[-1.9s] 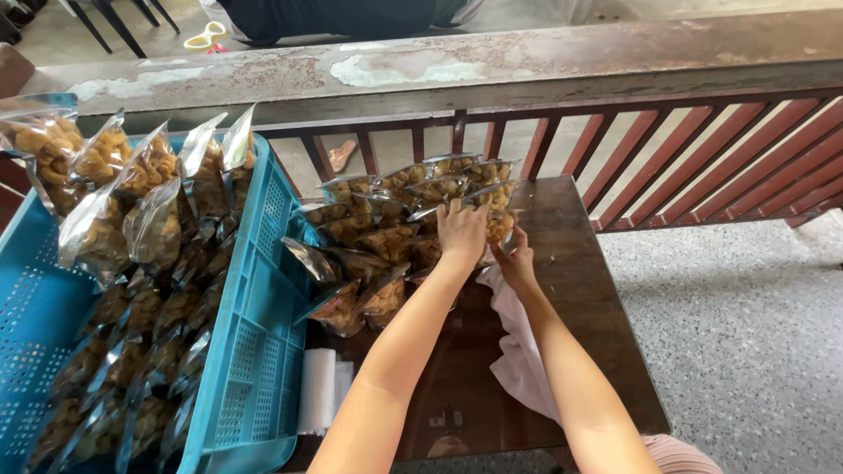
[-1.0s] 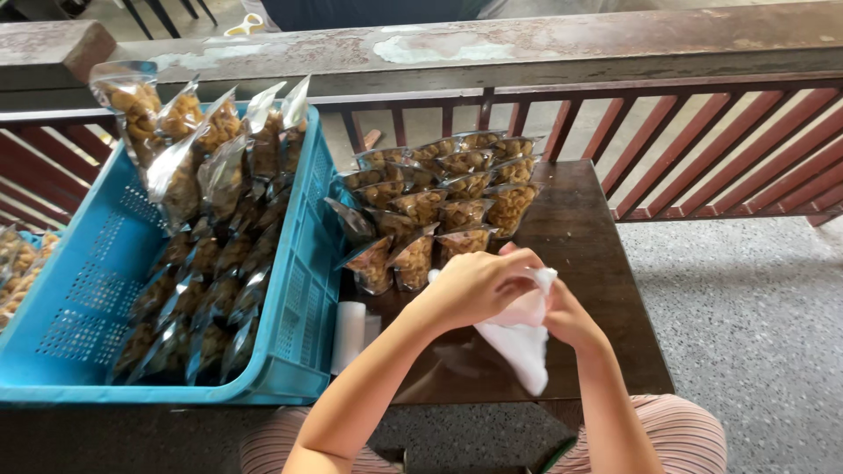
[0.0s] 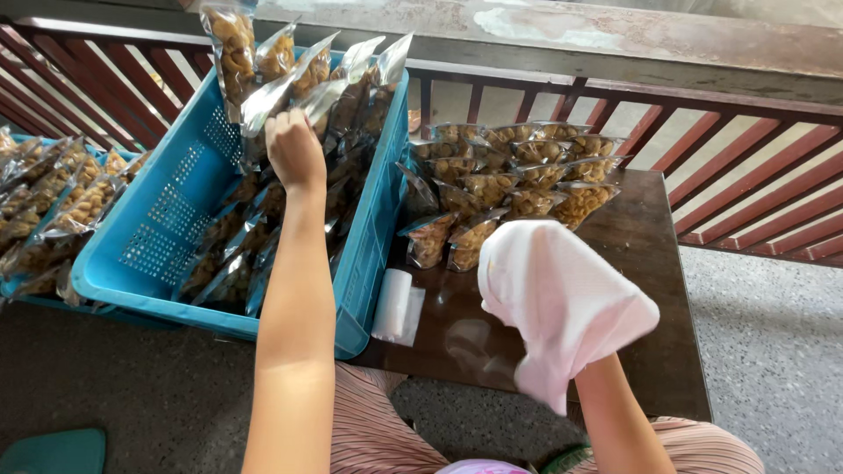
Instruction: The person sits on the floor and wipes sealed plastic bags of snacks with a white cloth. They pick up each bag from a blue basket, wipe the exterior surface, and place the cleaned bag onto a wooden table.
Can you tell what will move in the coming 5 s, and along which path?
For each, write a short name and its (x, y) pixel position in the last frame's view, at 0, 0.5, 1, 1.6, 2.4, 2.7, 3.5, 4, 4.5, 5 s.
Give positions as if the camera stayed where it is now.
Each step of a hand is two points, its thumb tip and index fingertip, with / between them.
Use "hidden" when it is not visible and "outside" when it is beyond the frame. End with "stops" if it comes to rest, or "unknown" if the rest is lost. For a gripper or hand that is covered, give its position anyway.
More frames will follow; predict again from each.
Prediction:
white cloth: (560, 303) (591, 326) (545, 335) (596, 304) (594, 314) (599, 301) (619, 289) (583, 315) (596, 353) (546, 347)
sealed snack bag: (316, 116) (495, 211) (539, 299) (514, 340) (529, 356) (530, 339) (522, 333) (530, 357) (556, 333) (536, 255)
left hand: (304, 113)/(303, 118) (428, 129)/(417, 116) (554, 220)/(547, 226) (555, 275)/(544, 265) (566, 290)/(571, 287) (557, 285)/(572, 277) (537, 274)/(539, 272) (544, 291)/(553, 288) (514, 243)/(521, 244) (508, 273)/(540, 253)
right hand: (542, 291)/(557, 268) (563, 279)/(580, 251) (530, 345)/(544, 307) (557, 312)/(574, 275) (574, 336)/(583, 295) (572, 332)/(584, 290) (598, 307)/(606, 277) (564, 326)/(563, 307) (568, 324)/(558, 307) (548, 359)/(536, 324)

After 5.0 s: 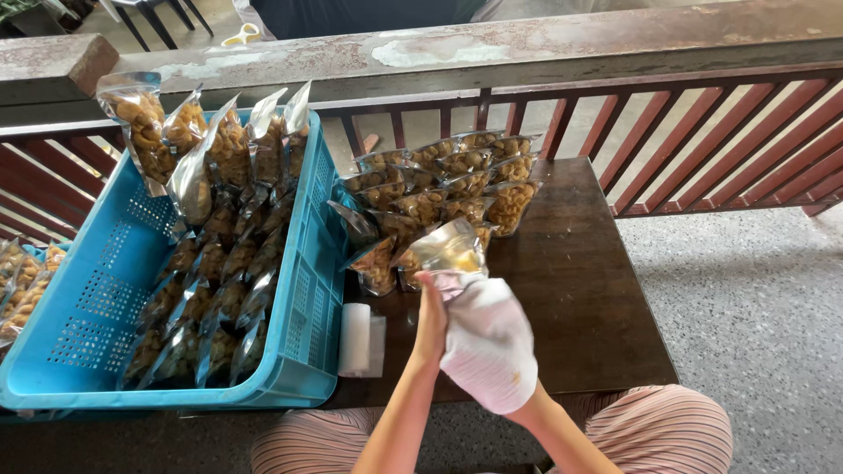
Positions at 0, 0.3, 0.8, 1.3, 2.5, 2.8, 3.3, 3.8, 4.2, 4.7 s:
white cloth: (489, 342) (490, 316) (493, 305) (496, 328) (501, 365) (484, 313) (475, 337) (535, 339) (535, 324) (535, 324)
sealed snack bag: (445, 257) (437, 286) (442, 279) (446, 262) (434, 261) (455, 254) (428, 266) (488, 273) (575, 243) (514, 219)
left hand: (422, 278)/(458, 255) (434, 317)/(475, 287) (448, 325)/(488, 290) (420, 294)/(457, 278) (380, 251)/(408, 244) (419, 284)/(449, 254) (406, 277)/(403, 253) (480, 237)/(480, 222) (556, 244)/(563, 216) (510, 219)/(510, 196)
right hand: (474, 350)/(459, 320) (474, 305)/(470, 275) (465, 297)/(470, 277) (447, 309)/(464, 299) (453, 346)/(462, 322) (453, 280)/(467, 261) (450, 324)/(455, 307) (571, 326)/(556, 290) (554, 258)/(567, 242) (507, 242)/(525, 222)

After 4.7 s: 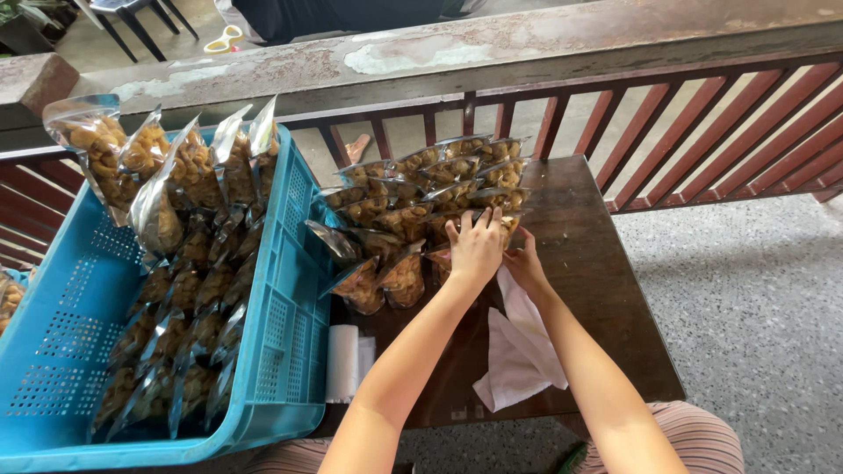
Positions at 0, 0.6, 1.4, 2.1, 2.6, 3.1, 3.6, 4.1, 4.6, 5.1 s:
white cloth: (519, 353) (512, 335) (430, 331) (537, 348) (538, 344) (526, 340) (521, 353) (524, 356) (525, 347) (519, 378)
sealed snack bag: (503, 229) (489, 245) stops
sealed snack bag: (155, 215) (155, 215) (156, 181) (429, 403) (453, 414) (480, 445) (445, 398) (448, 385) (445, 400) (437, 417)
left hand: (498, 233)/(497, 208) (518, 299)/(521, 280) (142, 201)/(139, 198) (429, 317)/(433, 311) (452, 331)/(446, 325) (469, 352)/(480, 339) (465, 340)/(479, 338) (447, 332)/(467, 329) (457, 346)/(456, 344) (435, 337)/(437, 336)
right hand: (498, 252)/(517, 229) (543, 326)/(519, 280) (361, 327)/(356, 334) (521, 351)/(523, 324) (496, 352)/(494, 321) (480, 362)/(481, 319) (490, 379)/(489, 337) (494, 362)/(492, 335) (507, 388)/(497, 354) (499, 380)/(496, 349)

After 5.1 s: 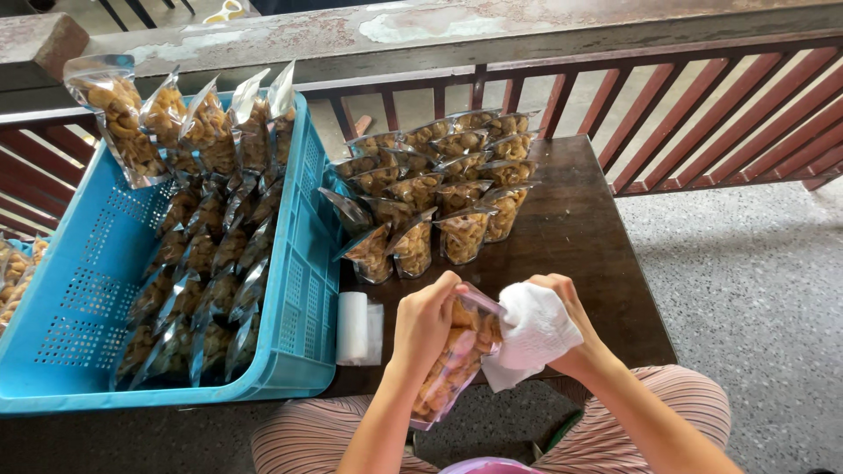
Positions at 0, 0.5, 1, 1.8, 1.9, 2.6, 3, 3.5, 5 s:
white cloth: (529, 332) (503, 333) (500, 304) (495, 318) (476, 338) (476, 341) (510, 360) (490, 326) (521, 320)
sealed snack bag: (457, 355) (462, 327) (483, 347) (442, 268) (428, 255) (423, 260) (453, 261) (466, 279) (505, 241)
left hand: (455, 285)/(457, 284) (414, 248)/(409, 240) (454, 328)/(475, 270) (416, 308)/(462, 278) (388, 293)/(426, 274) (371, 294)/(418, 269) (398, 257)/(413, 244) (451, 312)/(459, 272) (512, 295)/(503, 277)
right hand: (512, 329)/(511, 298) (476, 321)/(483, 304) (471, 300)/(477, 274) (452, 318)/(467, 288) (453, 343)/(461, 311) (463, 339)/(483, 294) (484, 350)/(496, 313) (476, 310)/(486, 256) (509, 267)/(511, 249)

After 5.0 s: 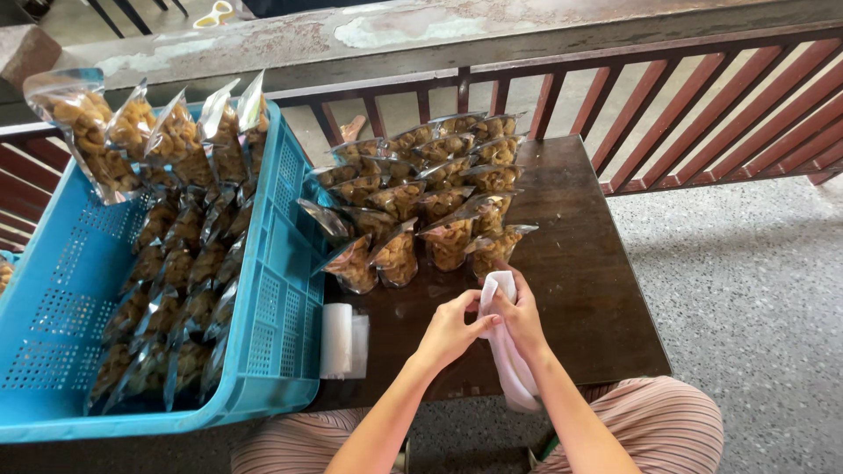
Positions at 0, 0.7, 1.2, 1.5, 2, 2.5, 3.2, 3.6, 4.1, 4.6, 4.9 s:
white cloth: (507, 340) (450, 305) (435, 339) (446, 344) (456, 370) (499, 361) (472, 355) (487, 322) (471, 363) (456, 353) (486, 392)
sealed snack bag: (253, 122) (253, 122) (247, 120) (243, 126) (327, 293) (426, 405) (403, 428) (442, 428) (410, 449) (406, 469) (405, 449)
left hand: (496, 316)/(487, 296) (369, 218)/(376, 216) (276, 150)/(247, 127) (233, 121)/(233, 120) (266, 224)/(277, 209) (418, 315)/(413, 324) (427, 339)/(422, 339) (433, 355)/(445, 331) (426, 350)/(435, 347) (424, 359)/(432, 352) (409, 359)/(422, 354)
right hand: (495, 284)/(497, 264) (421, 367)/(418, 355) (397, 343)/(394, 308) (402, 350)/(384, 310) (401, 382)/(417, 349) (469, 348)/(478, 319) (447, 394)/(441, 354) (472, 359)/(470, 334) (483, 383)/(464, 351) (464, 392)/(457, 366) (491, 404)/(493, 378)

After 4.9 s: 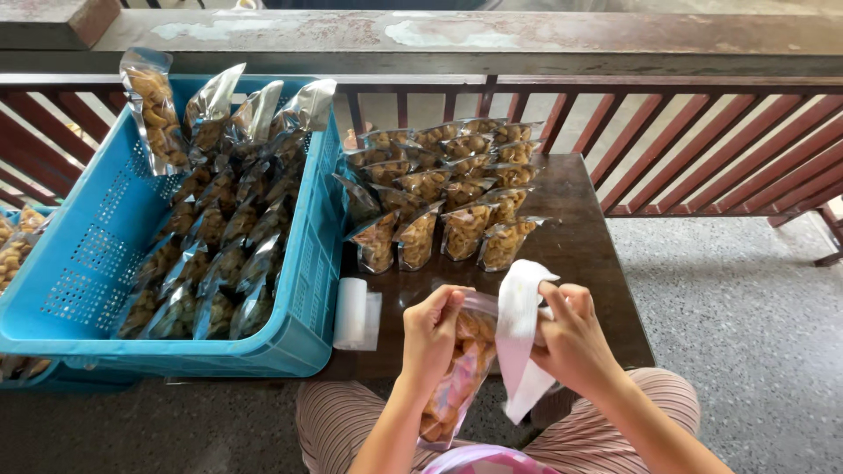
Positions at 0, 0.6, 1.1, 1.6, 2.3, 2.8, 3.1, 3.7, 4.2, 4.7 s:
white cloth: (522, 336) (546, 319) (546, 317) (543, 316) (503, 308) (513, 269) (507, 274) (522, 301) (511, 340) (504, 328)
sealed snack bag: (458, 369) (491, 378) (471, 346) (475, 322) (474, 259) (481, 301) (491, 341) (474, 263) (454, 248) (448, 242)
left hand: (463, 296)/(473, 295) (510, 303)/(514, 297) (473, 271)/(472, 274) (443, 238)/(447, 242) (453, 265)/(472, 241) (466, 303)/(483, 265) (471, 305)/(489, 264) (453, 301)/(477, 266) (415, 264)/(451, 247) (418, 266)/(429, 242)
right hand: (525, 347)/(529, 324) (543, 329)/(536, 322) (524, 307)/(518, 292) (545, 262)/(533, 260) (492, 349)/(482, 324) (504, 240)/(487, 242) (492, 279)/(486, 264) (484, 305)/(483, 292) (467, 331)/(470, 322) (465, 339)/(475, 317)

